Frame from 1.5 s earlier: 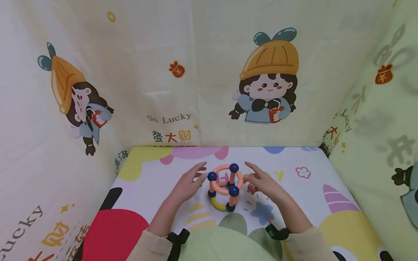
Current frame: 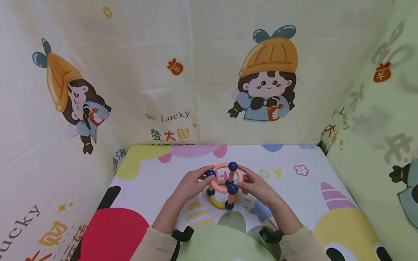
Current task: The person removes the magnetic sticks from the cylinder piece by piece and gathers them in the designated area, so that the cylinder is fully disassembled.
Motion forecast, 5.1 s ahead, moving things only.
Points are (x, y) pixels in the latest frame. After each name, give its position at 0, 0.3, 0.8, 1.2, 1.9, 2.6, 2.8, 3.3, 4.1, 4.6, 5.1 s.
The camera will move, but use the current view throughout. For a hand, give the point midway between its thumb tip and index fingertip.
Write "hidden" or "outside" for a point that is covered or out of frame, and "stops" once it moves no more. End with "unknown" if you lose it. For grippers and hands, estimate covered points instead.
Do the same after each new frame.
curved pink magnetic stick: (240, 177) (240, 177) (240, 177) (240, 177) (241, 177) (240, 179) (240, 181) (237, 184) (234, 187) stops
curved pink magnetic stick: (218, 188) (218, 188) (218, 188) (218, 188) (218, 188) (216, 187) (215, 186) (211, 182) stops
left hand: (215, 174) (215, 174) (214, 173) (204, 176) (213, 190) (213, 191) (213, 189) (212, 185) (205, 174) (212, 167) (213, 170)
right hand: (236, 175) (237, 176) (237, 176) (243, 176) (230, 183) (226, 184) (227, 185) (231, 188) (234, 186) (240, 181) (235, 183)

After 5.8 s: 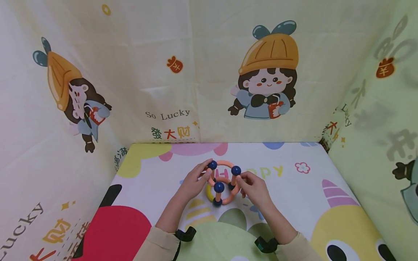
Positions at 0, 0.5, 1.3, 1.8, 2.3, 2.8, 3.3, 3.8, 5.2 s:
curved pink magnetic stick: (237, 186) (242, 185) (260, 179) stops
dark blue magnetic ball: (236, 170) (236, 170) (235, 170) (235, 170) (235, 170) (235, 170) (236, 170) (237, 173) (235, 179)
straight pink magnetic stick: (234, 179) (234, 179) (233, 179) (233, 179) (233, 179) (233, 179) (234, 179) (235, 182) (232, 188)
curved pink magnetic stick: (210, 179) (210, 179) (210, 179) (209, 177) (209, 177) (209, 177) (209, 176) (209, 172) (209, 168)
left hand: (212, 167) (211, 167) (212, 166) (207, 166) (204, 189) (215, 201) (220, 205) (216, 202) (211, 196)
right hand: (236, 181) (243, 177) (266, 173) (265, 175) (255, 174) (233, 184) (232, 189) (233, 192) (240, 171)

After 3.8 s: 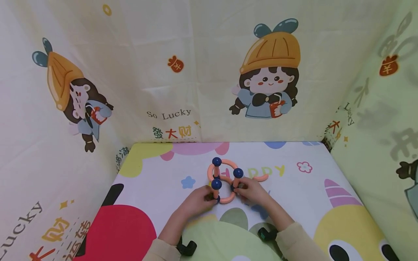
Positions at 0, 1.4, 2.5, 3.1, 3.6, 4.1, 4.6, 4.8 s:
left hand: (217, 202) (212, 196) stops
right hand: (234, 191) (241, 171) (234, 167) (232, 166) (231, 169) (239, 166) (234, 178) (233, 179)

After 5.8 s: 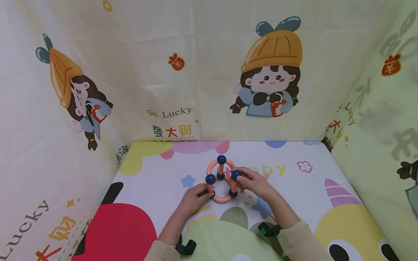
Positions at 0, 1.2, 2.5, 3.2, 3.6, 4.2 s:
dark blue magnetic ball: (235, 175) (260, 167) (258, 171) stops
right hand: (234, 177) (259, 168) (260, 168) (238, 186) (234, 189) (233, 190)

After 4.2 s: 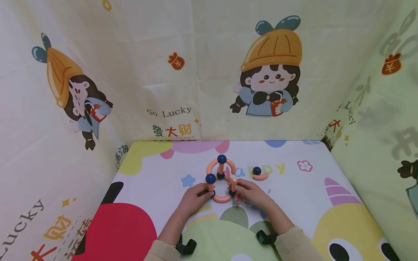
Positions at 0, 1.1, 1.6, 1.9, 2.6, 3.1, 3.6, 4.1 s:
straight pink magnetic stick: (234, 186) (254, 182) stops
right hand: (233, 189) (257, 183) (261, 182) (261, 184) (260, 177) (238, 163) (227, 163) (224, 163)

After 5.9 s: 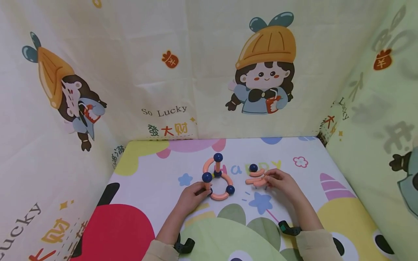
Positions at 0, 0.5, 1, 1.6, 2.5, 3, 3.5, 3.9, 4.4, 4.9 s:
left hand: (210, 191) (210, 192) (210, 192) (210, 191) (210, 191) (208, 189) (201, 164) (209, 158) stops
right hand: (266, 177) (265, 183) (264, 185) (264, 184) (230, 186) stops

